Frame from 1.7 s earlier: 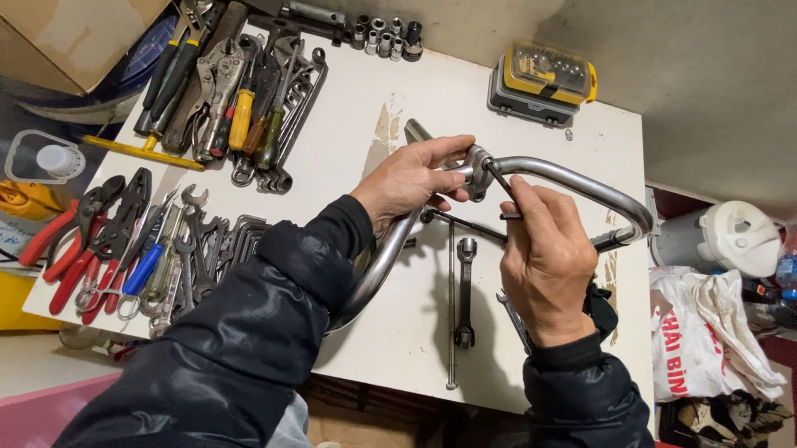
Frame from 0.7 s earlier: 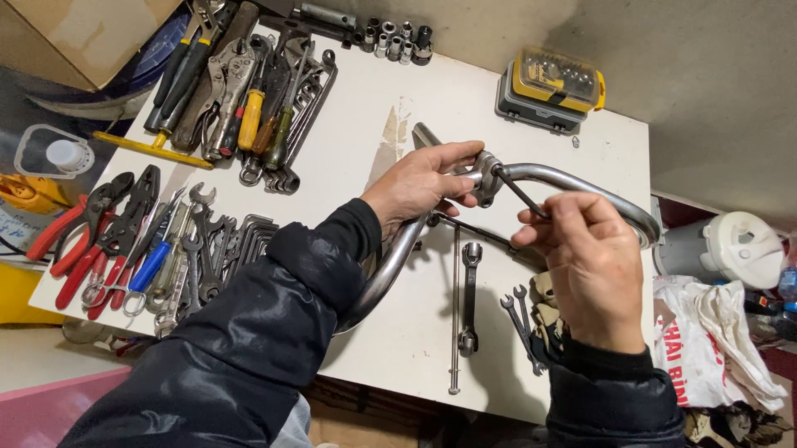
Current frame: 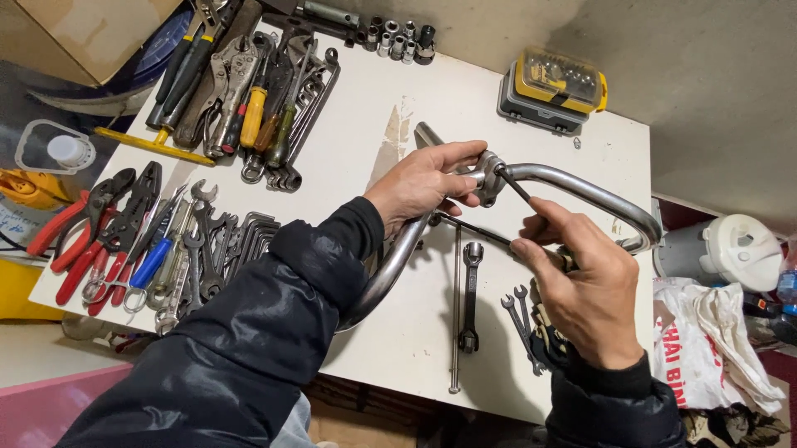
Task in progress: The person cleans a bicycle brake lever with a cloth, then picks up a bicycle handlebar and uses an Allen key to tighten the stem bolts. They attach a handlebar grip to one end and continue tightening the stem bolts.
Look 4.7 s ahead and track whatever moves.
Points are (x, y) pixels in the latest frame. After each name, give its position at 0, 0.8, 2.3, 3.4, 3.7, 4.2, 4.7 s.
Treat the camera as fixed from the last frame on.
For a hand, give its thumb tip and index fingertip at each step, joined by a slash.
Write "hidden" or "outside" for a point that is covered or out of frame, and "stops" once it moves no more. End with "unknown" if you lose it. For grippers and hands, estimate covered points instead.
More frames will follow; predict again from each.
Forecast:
silver bicycle handlebar with stem: (487, 177) (487, 177) (488, 177) (488, 177) (490, 177) (500, 182) (507, 180)
dark Allen key: (522, 194) (526, 197) (525, 196) (525, 196) (525, 194) (556, 221) (495, 303)
left hand: (475, 183)/(483, 147) (471, 185)/(481, 147) (475, 185)/(484, 147) (470, 186)/(472, 147) (458, 201)/(457, 172) (442, 248)/(416, 219) (419, 311)/(418, 289)
right hand: (518, 240)/(531, 203) (580, 191)/(571, 191) (520, 220)/(543, 209) (509, 218)/(540, 189) (515, 217)/(528, 194) (584, 229)/(578, 223) (496, 328)/(501, 338)

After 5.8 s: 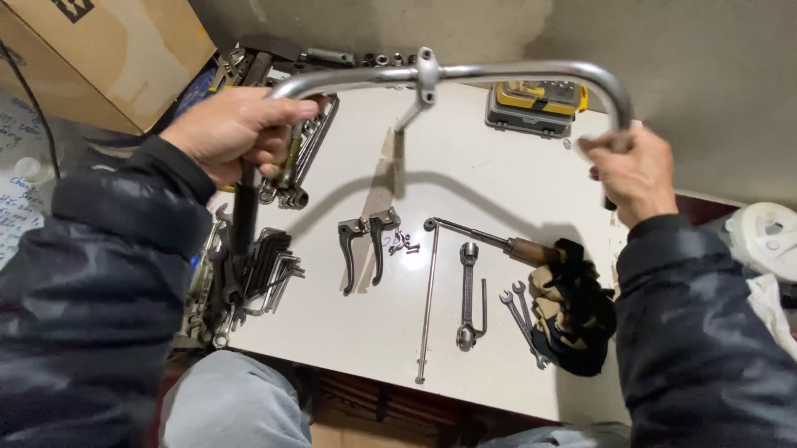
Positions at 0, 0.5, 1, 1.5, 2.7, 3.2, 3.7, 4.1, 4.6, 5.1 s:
silver bicycle handlebar with stem: (427, 75) (496, 135) (552, 217) (596, 295) (601, 388) (669, 423) (616, 208) (588, 223) (537, 220) (532, 196)
left hand: (314, 108)/(281, 117) (331, 113)/(318, 145) (368, 178)/(350, 210) (420, 284)/(406, 313) (357, 339)/(388, 352) (374, 320)/(409, 345) (319, 204)/(344, 257) (297, 166)/(310, 223) (316, 130)/(313, 148) (327, 89)/(320, 103)
right hand: (587, 152)/(595, 150) (789, 101)/outside outside outside unknown

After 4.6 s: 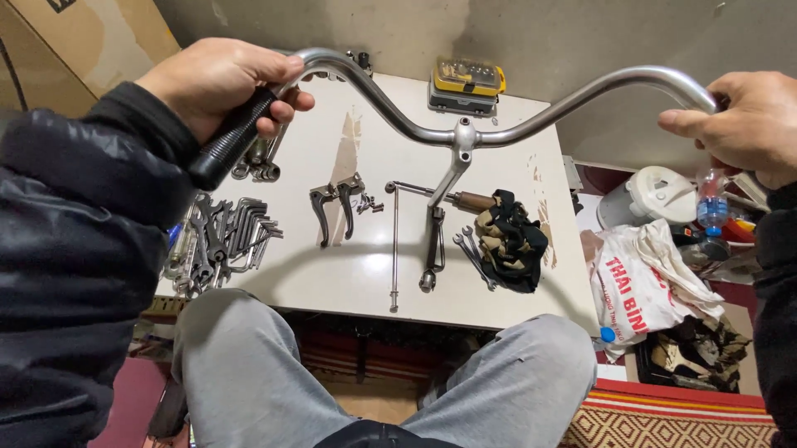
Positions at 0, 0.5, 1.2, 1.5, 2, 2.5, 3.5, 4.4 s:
silver bicycle handlebar with stem: (464, 137) (461, 125) (462, 111) (463, 111) (464, 113) (462, 117) (461, 135) (473, 137)
left hand: (301, 67)/(299, 83) (306, 41)/(301, 52) (318, 25)/(314, 45) (321, 29)/(319, 54) (317, 32)/(320, 56) (329, 72)/(298, 61) (450, 127)/(457, 147) (470, 130)/(470, 149)
right hand: (657, 117)/(690, 123) (656, 100)/(684, 114) (673, 105)/(680, 96) (672, 109)/(680, 103) (669, 114)/(682, 112) (680, 117)/(678, 126) (684, 141)/(685, 143) (685, 166)/(693, 164)

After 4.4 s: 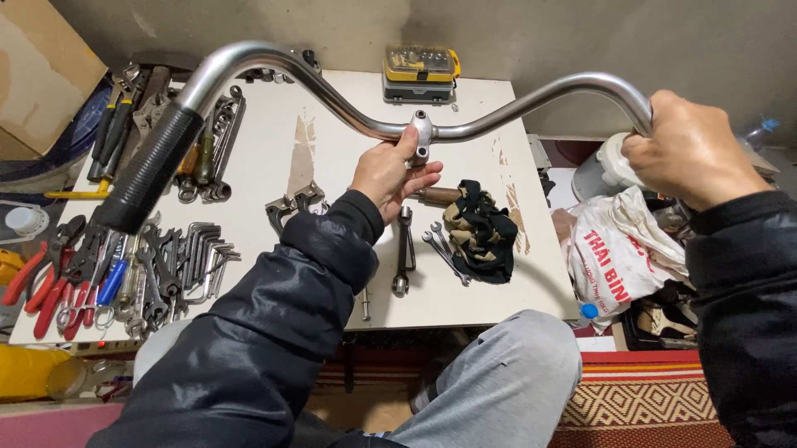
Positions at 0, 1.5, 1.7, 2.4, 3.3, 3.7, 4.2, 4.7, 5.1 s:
silver bicycle handlebar with stem: (421, 132) (422, 140) (418, 145) (361, 94) (298, 153) (309, 158) (323, 167) (311, 168) (311, 168)
left hand: (415, 125)/(421, 145) (410, 123)/(417, 147) (405, 128)/(409, 150) (338, 80)/(366, 99) (271, 135)/(284, 133) (285, 142)/(295, 134) (300, 151)/(306, 140) stops
right hand: (641, 139)/(650, 136) (646, 143)/(650, 150) (636, 148)/(651, 154) (596, 130)/(619, 149) (472, 187)/(483, 184) (443, 196)/(462, 202) (437, 220)/(465, 204) (417, 279)/(415, 260) (425, 268)/(430, 263)

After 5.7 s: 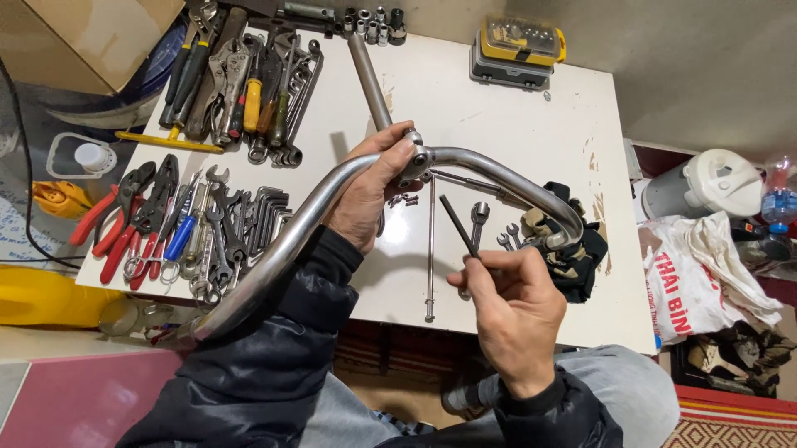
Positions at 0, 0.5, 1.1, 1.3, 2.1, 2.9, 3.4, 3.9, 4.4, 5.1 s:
silver bicycle handlebar with stem: (417, 157) (415, 158) (415, 161) (415, 161) (421, 167) (432, 174) stops
dark Allen key: (458, 227) (441, 199) (570, 182) (552, 197) (588, 213) hidden hidden hidden hidden hidden
left hand: (408, 145)/(412, 126) (409, 147)/(415, 128) (410, 159)/(409, 130) (413, 172)/(410, 133) (425, 186)/(422, 142) (438, 195)/(432, 147) stops
right hand: (469, 262)/(477, 266) (454, 228)/(458, 242) (590, 204)/(605, 214) (594, 203)/(598, 214) (603, 203)/(607, 216) (614, 202)/(617, 217) (602, 205)/(604, 218) (603, 207)/(602, 220) (606, 209)/(606, 223) (611, 212)/(610, 222)

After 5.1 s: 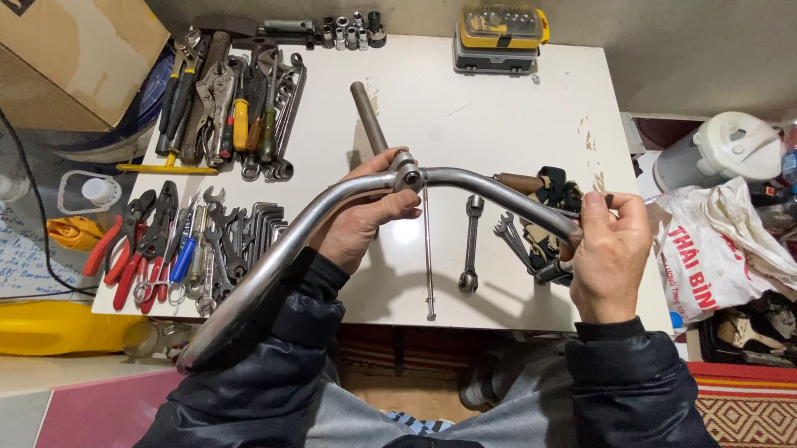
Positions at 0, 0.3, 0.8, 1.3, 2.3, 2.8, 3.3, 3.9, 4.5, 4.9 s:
dark Allen key: hidden (609, 179) (445, 210) (415, 208) (406, 207) (403, 206) (405, 207) (407, 207) (410, 204) (410, 200)
right hand: (596, 191)/(597, 201) (636, 191)/(638, 202) (463, 238)/(472, 227) (423, 244)/(428, 228) (424, 238)/(423, 219) (399, 248)/(414, 217) (395, 249)/(415, 216) (422, 230)/(414, 217) (414, 216)/(427, 235) (414, 218)/(427, 230)

